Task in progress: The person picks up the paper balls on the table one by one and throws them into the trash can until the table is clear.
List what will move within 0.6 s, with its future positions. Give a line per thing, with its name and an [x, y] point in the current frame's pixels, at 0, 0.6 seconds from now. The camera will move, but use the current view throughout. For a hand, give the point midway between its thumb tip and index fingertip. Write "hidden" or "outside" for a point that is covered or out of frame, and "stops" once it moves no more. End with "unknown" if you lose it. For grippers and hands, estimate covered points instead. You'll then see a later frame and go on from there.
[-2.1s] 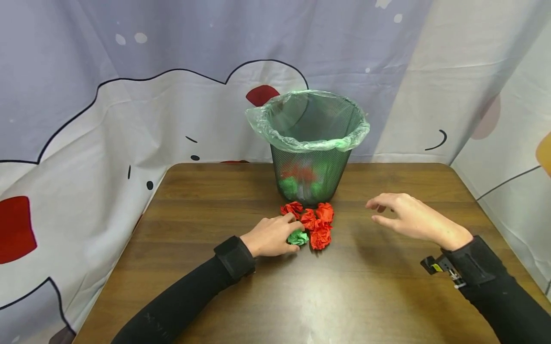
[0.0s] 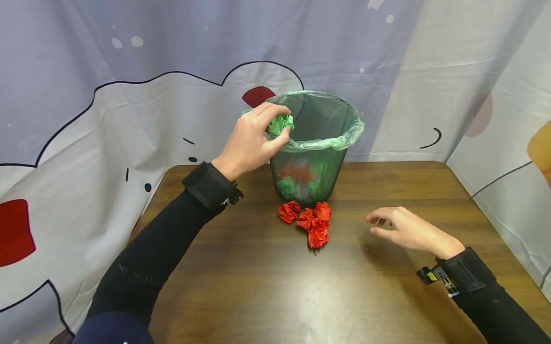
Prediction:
green paper ball: [281, 124] [280, 99]
left hand: [285, 124] [284, 99]

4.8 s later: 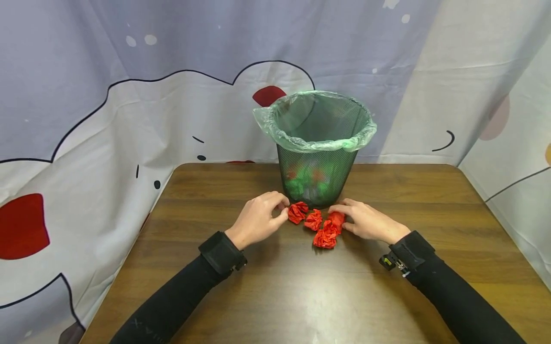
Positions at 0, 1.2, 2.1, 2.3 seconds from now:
red paper ball: [335, 221] [360, 200] [365, 137] [360, 122]
left hand: [284, 208] [287, 213] [287, 219] [285, 219]
right hand: [332, 218] [355, 199] [361, 135] [356, 122]

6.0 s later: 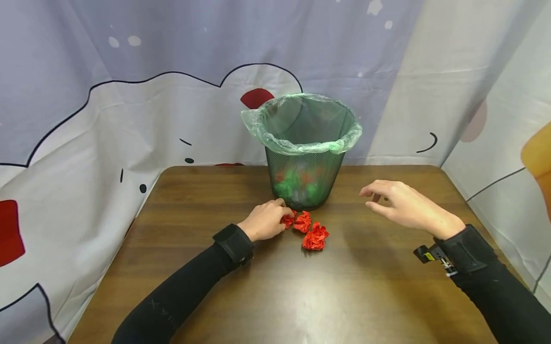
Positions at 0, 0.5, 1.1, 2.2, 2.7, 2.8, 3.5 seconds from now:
red paper ball: [288, 221] [285, 224] [285, 212] [285, 166] [285, 140] [285, 135] [288, 96]
left hand: [286, 220] [281, 220] [282, 208] [282, 162] [283, 136] [283, 131] [286, 96]
right hand: [357, 200] [356, 205] [355, 209] [357, 213] stops

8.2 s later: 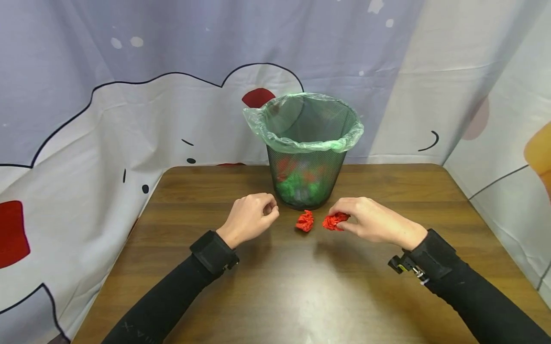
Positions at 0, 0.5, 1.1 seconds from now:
red paper ball: [335, 222] [347, 181] [352, 128]
right hand: [329, 222] [340, 184] [347, 132]

